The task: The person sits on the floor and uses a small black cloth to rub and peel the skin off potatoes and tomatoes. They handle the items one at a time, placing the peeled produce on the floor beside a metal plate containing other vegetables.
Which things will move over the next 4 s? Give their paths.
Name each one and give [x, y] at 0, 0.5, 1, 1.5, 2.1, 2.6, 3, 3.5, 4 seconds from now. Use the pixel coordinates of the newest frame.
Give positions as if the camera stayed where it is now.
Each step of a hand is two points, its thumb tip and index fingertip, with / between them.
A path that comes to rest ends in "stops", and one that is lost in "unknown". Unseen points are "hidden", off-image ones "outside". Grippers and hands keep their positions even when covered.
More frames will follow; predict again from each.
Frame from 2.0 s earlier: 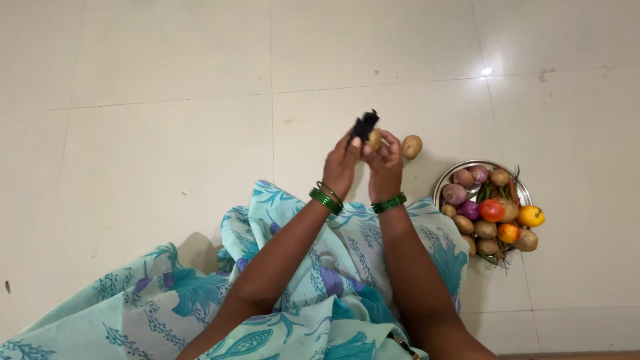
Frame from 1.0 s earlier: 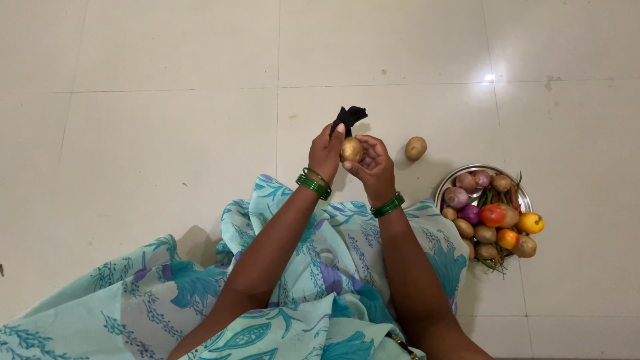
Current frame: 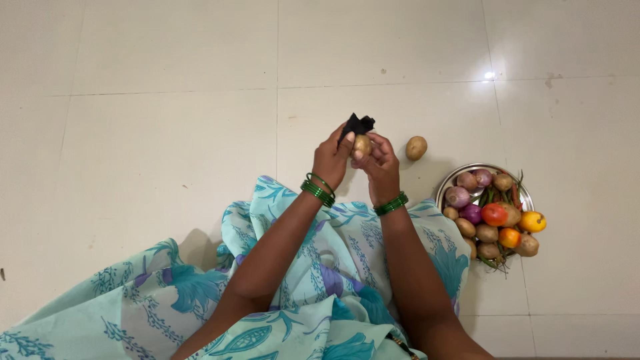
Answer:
small black cloth: [357, 125] [355, 120] [378, 132] [374, 132] [376, 138] [362, 134] [370, 130] [361, 130] [363, 122]
light brown potato: [362, 145] [353, 153] [382, 148] [371, 153] [390, 136] [377, 140] [380, 142] [359, 154] [366, 142]
left hand: [352, 134]/[350, 121] [348, 132]/[345, 119] [367, 148]/[365, 127] [364, 144]/[363, 125] [373, 160]/[371, 138] [359, 146]/[361, 136] [368, 148]/[366, 127] [354, 134]/[357, 119] [356, 135]/[362, 122]
right hand: [360, 152]/[366, 134] [344, 166]/[356, 141] [375, 148]/[384, 133] [387, 144]/[372, 144] [400, 137]/[392, 134] [369, 148]/[388, 129] [371, 146]/[388, 131] [342, 164]/[360, 139] [372, 148]/[376, 133]

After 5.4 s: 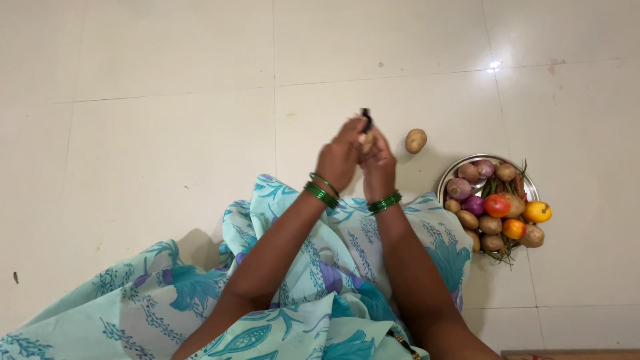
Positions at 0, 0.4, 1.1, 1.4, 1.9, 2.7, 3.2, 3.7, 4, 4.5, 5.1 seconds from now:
small black cloth: [366, 120] [370, 124] [368, 124] [371, 124] [351, 125] [364, 123] [354, 123] [350, 127] [369, 128] [365, 123] [348, 130]
light brown potato: [366, 140] [373, 140] [362, 145] [359, 147] [351, 151] [368, 137] [355, 148] [348, 155] [356, 149] [366, 142] [371, 140]
left hand: [360, 137]/[364, 117] [370, 141]/[369, 123] [368, 142]/[367, 123] [371, 144]/[371, 125] [347, 130]/[347, 119] [364, 140]/[363, 119] [349, 129]/[349, 117] [342, 125]/[343, 118] [364, 143]/[364, 129] [364, 137]/[361, 119] [341, 126]/[341, 114]
right hand: [357, 146]/[369, 123] [371, 140]/[367, 124] [374, 138]/[367, 126] [379, 139]/[371, 125] [361, 151]/[350, 135] [376, 138]/[367, 126] [366, 147]/[355, 132] [361, 153]/[346, 138] [373, 142]/[360, 133] [369, 142]/[358, 129] [345, 152]/[333, 144]

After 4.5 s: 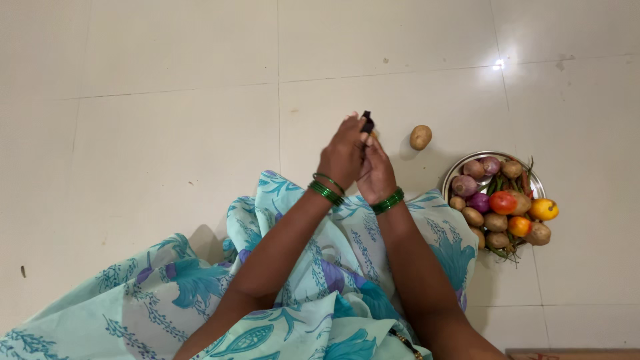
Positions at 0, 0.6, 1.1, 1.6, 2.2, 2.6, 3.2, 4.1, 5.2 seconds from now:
small black cloth: [368, 122] [351, 129] [348, 131] [344, 156] [231, 62] [164, 203] [241, 177] [315, 170] [379, 157]
light brown potato: [369, 141] [374, 139] [378, 138] [371, 140] [439, 120] [413, 127] [409, 121] [415, 140] [415, 140]
left hand: [367, 136]/[364, 118] [344, 124]/[344, 113] [325, 120]/[338, 123] [345, 133]/[349, 141] [279, 87]/[250, 46] [192, 219]/[176, 189] [258, 191]/[259, 174] [337, 192]/[340, 164] [399, 176]/[390, 161]
right hand: [372, 141]/[361, 128] [347, 151]/[336, 143] [383, 135]/[382, 122] [379, 141]/[371, 128] [432, 119]/[449, 107] [406, 130]/[422, 113] [403, 132]/[416, 111] [408, 145]/[420, 121] [444, 221]/[449, 205]

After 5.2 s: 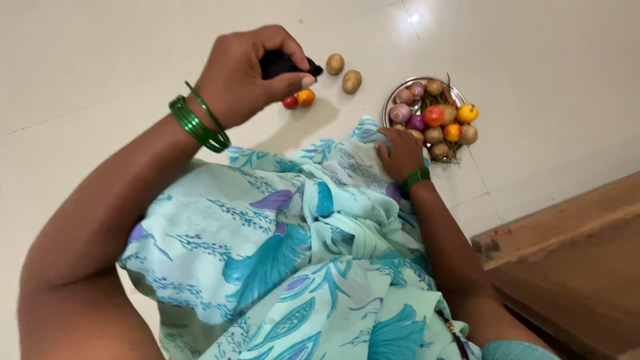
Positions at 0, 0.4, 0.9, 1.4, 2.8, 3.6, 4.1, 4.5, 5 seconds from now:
small black cloth: [286, 65] [280, 70] [261, 65] [252, 58] [270, 154] [305, 120] [299, 118] [305, 115] [326, 101]
large red-orange tomato: [433, 115] [433, 115] [406, 103] [382, 93] [288, 101] hidden hidden hidden hidden
left hand: [310, 80]/[298, 68] [302, 84]/[290, 69] [286, 81]/[273, 67] [277, 76]/[264, 63] [265, 161]/[270, 137] [295, 122]/[300, 108] [283, 110]/[281, 92] [288, 103]/[293, 87] [327, 100]/[310, 89]
right hand: [378, 146]/[379, 131] [384, 118]/[385, 113] [412, 123]/[423, 109] [372, 99]/[389, 81] [301, 118]/[294, 98] [308, 132]/[295, 107] [307, 130]/[293, 112] [302, 135]/[295, 121] [309, 116]/[320, 89]

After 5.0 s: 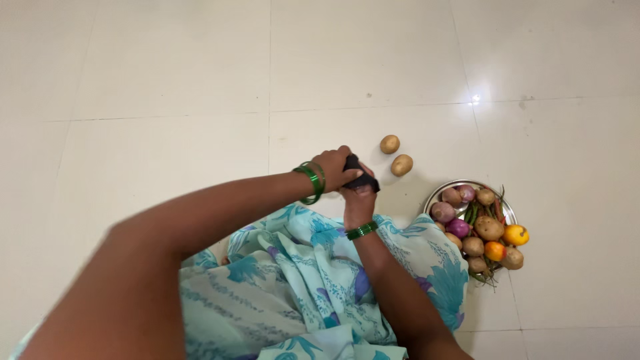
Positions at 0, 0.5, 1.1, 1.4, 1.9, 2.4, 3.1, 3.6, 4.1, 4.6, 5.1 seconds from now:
small black cloth: [359, 174] [381, 156] [373, 147] [370, 149] [368, 149] [370, 149] [364, 148] [363, 148] [365, 150] stops
large red-orange tomato: hidden hidden [379, 159] [370, 163] [365, 163] [369, 162] [360, 164] [359, 165] [361, 164] [360, 164] [368, 162]
left hand: [360, 174]/[347, 159] [385, 151]/[372, 147] [370, 145]/[366, 142] [366, 139]/[365, 142] [358, 137]/[362, 140] [359, 139]/[366, 144] [353, 137]/[359, 140] [352, 136]/[359, 140] [353, 139]/[359, 144] [352, 139]/[358, 143] [358, 142]/[362, 146]
right hand: [339, 184]/[356, 162] [367, 169]/[376, 156] [366, 163]/[381, 147] [359, 168]/[377, 150] [352, 172]/[372, 153] [355, 171]/[374, 153] [349, 173]/[368, 154] [348, 174]/[367, 156] [348, 173]/[368, 154] [347, 173]/[366, 154] [353, 168]/[374, 150]

